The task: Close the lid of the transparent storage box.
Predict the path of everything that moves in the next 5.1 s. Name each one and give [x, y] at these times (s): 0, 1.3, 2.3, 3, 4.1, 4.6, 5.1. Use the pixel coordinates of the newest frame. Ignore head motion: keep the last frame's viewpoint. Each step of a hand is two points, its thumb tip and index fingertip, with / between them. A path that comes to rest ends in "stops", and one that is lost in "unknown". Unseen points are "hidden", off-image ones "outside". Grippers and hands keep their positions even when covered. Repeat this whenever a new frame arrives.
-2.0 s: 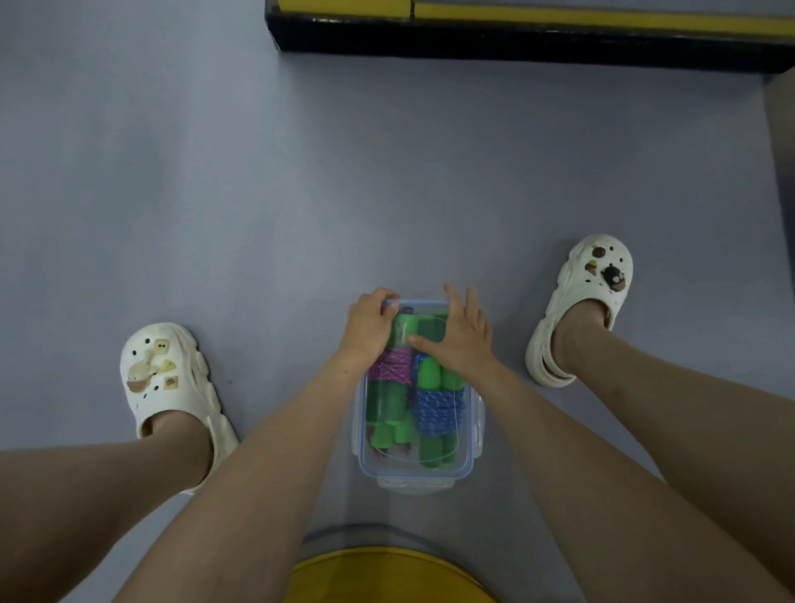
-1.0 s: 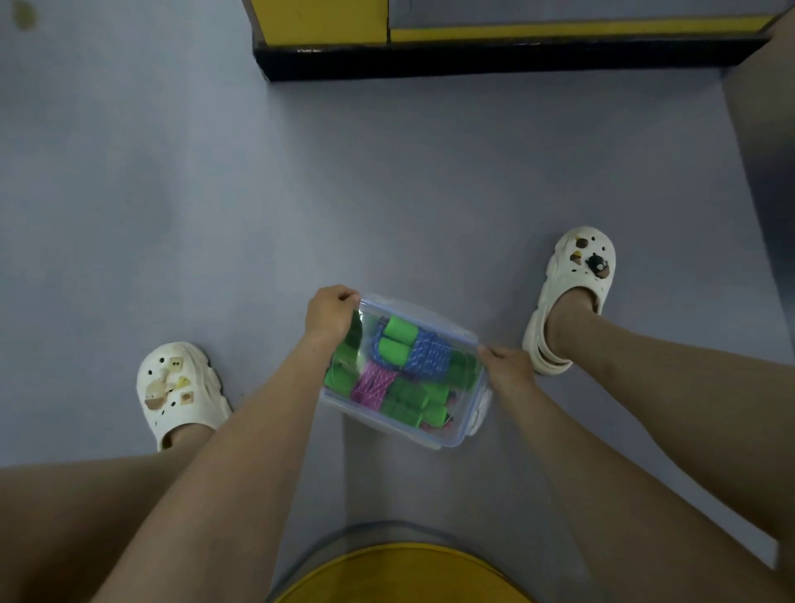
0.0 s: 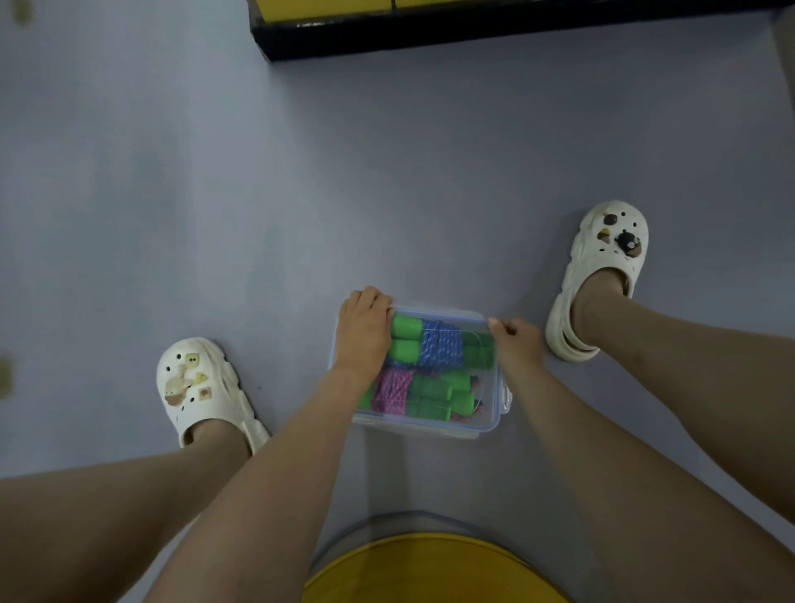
left hand: [383, 311]/[386, 314] [460, 321]/[450, 327] [366, 323]/[364, 327] [352, 401]/[345, 413] [371, 291]/[373, 289] [404, 298]/[401, 291] [418, 294]/[417, 287]
right hand: [491, 319]/[490, 334] [486, 325]/[489, 336] [488, 325]/[487, 335] [467, 319]/[462, 316] [454, 308]/[458, 299] stops

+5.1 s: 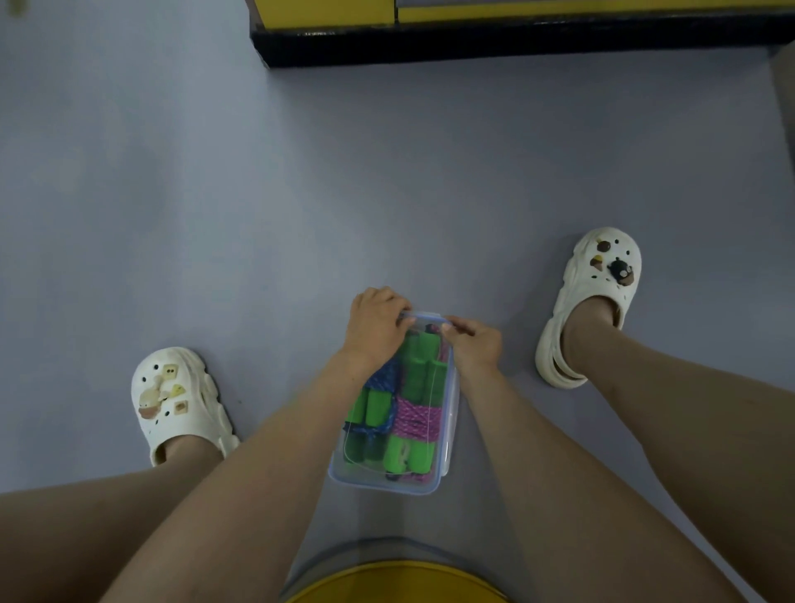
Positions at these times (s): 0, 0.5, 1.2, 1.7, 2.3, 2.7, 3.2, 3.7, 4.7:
transparent lidded storage box of jump ropes: [395, 402] [396, 401] [396, 399] [396, 399] [399, 399] [400, 399] [394, 400] [388, 384] [351, 208]
left hand: [408, 313]/[407, 305] [435, 309]/[428, 310] [313, 357]/[320, 375] [345, 326]/[315, 342] [353, 336]/[341, 340] [348, 335]/[335, 335] [346, 348]/[347, 334] [322, 337]/[323, 340] [320, 270]/[310, 261]
right hand: [445, 327]/[447, 319] [442, 325]/[445, 319] [458, 349]/[449, 365] [434, 343]/[442, 350] [440, 339]/[448, 353] [453, 341]/[459, 353] [438, 346]/[436, 345] [445, 329]/[463, 310] [387, 259]/[398, 259]

